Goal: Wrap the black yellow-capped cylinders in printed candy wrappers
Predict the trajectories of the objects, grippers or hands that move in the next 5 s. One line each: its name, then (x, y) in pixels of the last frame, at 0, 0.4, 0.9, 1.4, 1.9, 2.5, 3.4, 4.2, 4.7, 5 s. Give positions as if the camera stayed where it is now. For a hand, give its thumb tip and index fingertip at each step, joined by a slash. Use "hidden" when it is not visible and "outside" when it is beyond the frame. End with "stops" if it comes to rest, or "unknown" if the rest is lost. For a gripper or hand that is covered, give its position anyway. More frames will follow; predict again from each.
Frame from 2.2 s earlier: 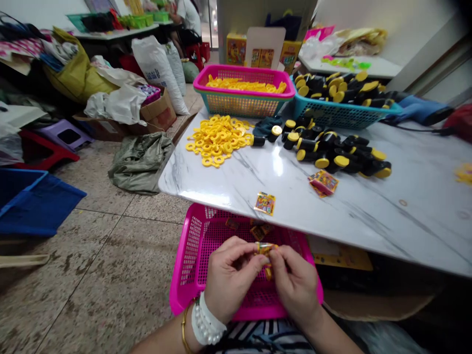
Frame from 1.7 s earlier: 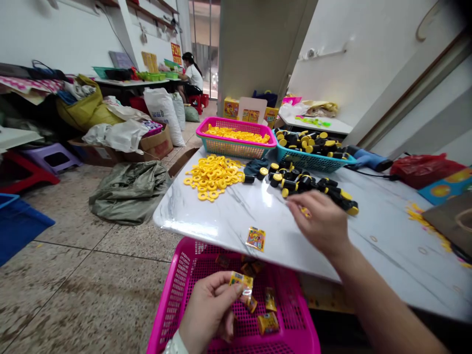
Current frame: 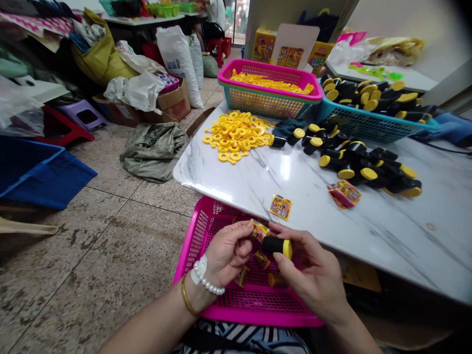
yellow printed candy wrapper: (260, 232) (263, 238) (258, 256) (272, 255) (267, 256) (261, 258) (263, 260) (242, 283) stops
black yellow-capped cylinder: (277, 246) (281, 240) (265, 258) (277, 255) (271, 258) (264, 260) (264, 262) (242, 283) stops
yellow printed candy wrapper: (280, 206) (280, 206) (280, 206) (280, 206) (280, 206) (280, 206) (280, 206) (279, 203) (282, 198) (292, 151)
left hand: (258, 227)/(254, 231) (260, 232)/(259, 240) (272, 268)/(265, 251) (284, 271)/(279, 247) (276, 267)/(279, 254) (269, 267)/(268, 255) (266, 250)/(260, 262) (264, 247)/(255, 245) (272, 186)/(266, 197) (275, 149)/(270, 161)
right hand: (278, 254)/(280, 239) (281, 247)/(284, 233) (271, 266)/(271, 240) (280, 268)/(282, 249) (271, 271)/(277, 253) (271, 273)/(272, 257) (272, 269)/(272, 262) (282, 202)/(282, 202) (290, 201)/(291, 190) (293, 148)/(291, 161)

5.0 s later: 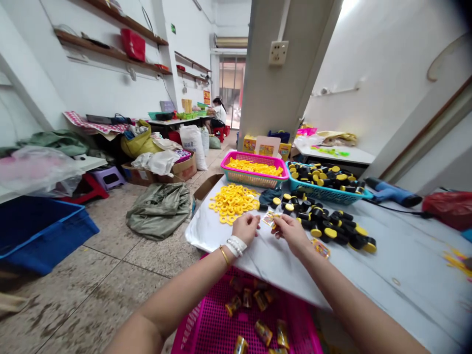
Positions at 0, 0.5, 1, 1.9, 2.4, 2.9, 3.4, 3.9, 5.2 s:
yellow printed candy wrapper: (271, 219) (268, 219) (265, 217) (259, 214) (253, 213) (258, 212) (260, 213) (263, 213) (259, 221)
black yellow-capped cylinder: (263, 207) (263, 207) (263, 207) (262, 206) (272, 216) (269, 215) (269, 215) (268, 215) (259, 223)
left hand: (260, 216)/(258, 225) (260, 209)/(259, 213) (265, 212)/(263, 216) (259, 216)/(259, 216) (255, 209)/(252, 213) (257, 210)/(255, 213) (255, 207)/(254, 212) (262, 211)/(259, 211) (260, 208)/(260, 211)
right hand: (270, 218)/(273, 225) (269, 213)/(271, 224) (270, 213)/(271, 224) (266, 209)/(260, 204) (271, 217)/(273, 213) (267, 212)/(268, 211) (264, 216)/(270, 213) (269, 218)/(272, 208) (262, 219)/(265, 220)

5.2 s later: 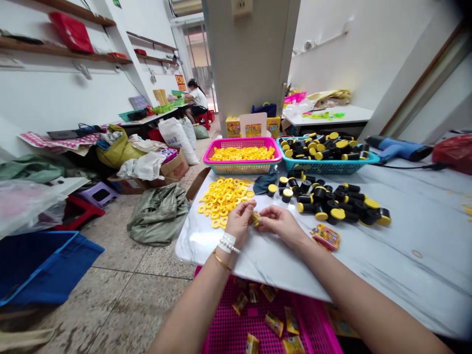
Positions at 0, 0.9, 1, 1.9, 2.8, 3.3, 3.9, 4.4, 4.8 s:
black yellow-capped cylinder: (257, 219) (264, 218) (264, 214) (263, 217) (266, 222) (261, 229) (263, 226) (260, 218) (262, 217)
left hand: (254, 205)/(256, 206) (265, 217)/(263, 212) (261, 212)/(261, 211) (263, 215)/(264, 214) (258, 215)/(264, 218) (257, 212)/(261, 225) (261, 214)/(266, 228) (255, 207)/(260, 217) (267, 216)/(264, 216)
right hand: (258, 218)/(262, 216) (268, 217)/(266, 213) (265, 218)/(266, 209) (266, 222)/(265, 213) (268, 224)/(269, 216) (267, 227)/(266, 222) (268, 229)/(267, 223) (263, 225)/(266, 213) (266, 217)/(267, 216)

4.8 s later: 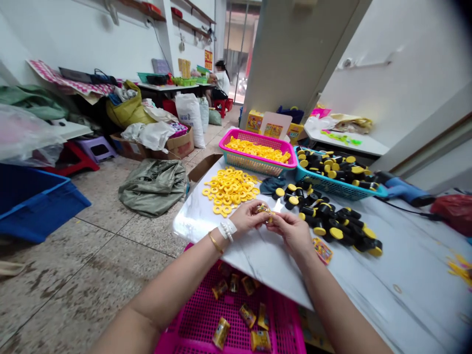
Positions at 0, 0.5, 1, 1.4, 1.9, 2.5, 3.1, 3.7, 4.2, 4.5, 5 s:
yellow printed candy wrapper: (265, 212) (266, 212) (263, 209) (263, 216) (262, 218) (262, 215) (264, 219) (253, 276) (242, 292) stops
black yellow-capped cylinder: (267, 214) (267, 212) (264, 210) (264, 217) (263, 219) (263, 216) (265, 220) (253, 276) (242, 292) stops
yellow printed candy wrapper: hidden hidden hidden hidden hidden hidden hidden hidden (317, 244) (297, 237) (276, 206)
left hand: (274, 214)/(269, 214) (269, 205)/(263, 213) (273, 211)/(268, 211) (267, 203)/(264, 213) (268, 203)/(260, 219) (267, 198)/(263, 218) (268, 207)/(265, 220) (274, 267)/(276, 268) (279, 216)/(275, 220) (299, 216)/(282, 225) (276, 203)/(272, 208)
right hand: (271, 215)/(270, 215) (269, 214)/(269, 208) (270, 213)/(268, 215) (269, 218)/(267, 213) (267, 222)/(269, 222) (266, 222)/(268, 217) (269, 221)/(268, 217) (304, 252)/(301, 251) (324, 245)/(321, 242) (300, 241)/(295, 233) (280, 202)/(280, 208)

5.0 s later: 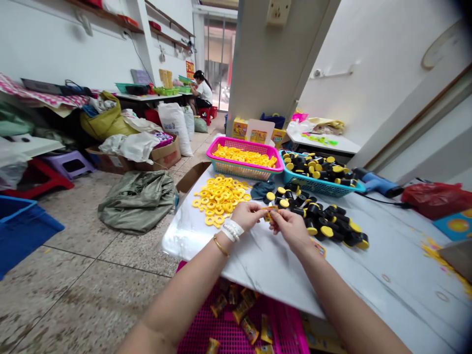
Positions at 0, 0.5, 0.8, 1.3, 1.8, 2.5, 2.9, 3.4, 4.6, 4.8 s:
yellow printed candy wrapper: (270, 213) (270, 213) (267, 214) (269, 211) (276, 213) (261, 211) (260, 210) (259, 208) (265, 215) (264, 211)
black yellow-capped cylinder: (268, 198) (268, 198) (268, 198) (268, 198) (268, 198) (268, 198) (269, 200) (270, 207) (270, 218) (270, 213)
left hand: (269, 210)/(265, 216) (269, 208)/(267, 209) (268, 212)/(266, 217) (271, 218)/(265, 222) (273, 209)/(269, 222) (261, 207)/(257, 210) (260, 204)/(256, 210) (258, 206)/(257, 206) (274, 210)/(267, 214) (273, 208)/(267, 214)
right hand: (273, 209)/(274, 215) (272, 211)/(273, 221) (273, 210)/(270, 216) (274, 211)/(273, 217) (282, 207)/(279, 219) (273, 204)/(272, 207) (273, 202)/(271, 197) (275, 207)/(275, 208) (266, 223)/(270, 216) (270, 220)/(272, 210)

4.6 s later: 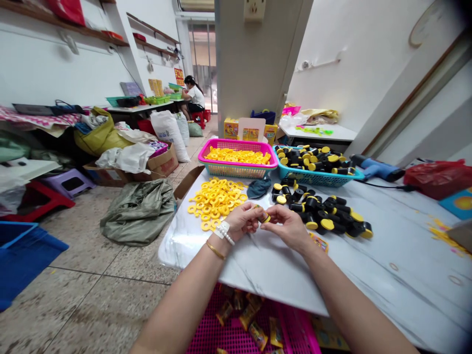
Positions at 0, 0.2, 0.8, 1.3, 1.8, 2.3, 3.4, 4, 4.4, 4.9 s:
yellow printed candy wrapper: (260, 214) (259, 211) (261, 214) (258, 212) (260, 213) (263, 217) outside stops
black yellow-capped cylinder: (265, 217) (264, 212) (265, 215) (262, 214) (262, 215) (265, 218) outside stops
black yellow-capped cylinder: (280, 201) (280, 201) (280, 201) (280, 201) (280, 201) (280, 201) (279, 211) (276, 220) (277, 222) (279, 224)
yellow printed candy wrapper: hidden hidden hidden hidden hidden hidden hidden (309, 240) (268, 217) (275, 231)
left hand: (266, 209)/(261, 214) (266, 207)/(262, 213) (271, 220)/(268, 214) (270, 213)/(265, 213) (263, 203)/(259, 219) (263, 201)/(263, 221) (270, 218)/(265, 222) (280, 222)/(273, 226) (275, 218)/(268, 226) (276, 228)/(268, 236)
right hand: (261, 224)/(264, 215) (265, 220)/(266, 209) (269, 217)/(268, 216) (267, 219)/(267, 214) (269, 216)/(265, 210) (268, 220)/(267, 215) (272, 212)/(270, 207) (318, 252)/(314, 244) (272, 228)/(272, 214) (270, 224)/(269, 227)

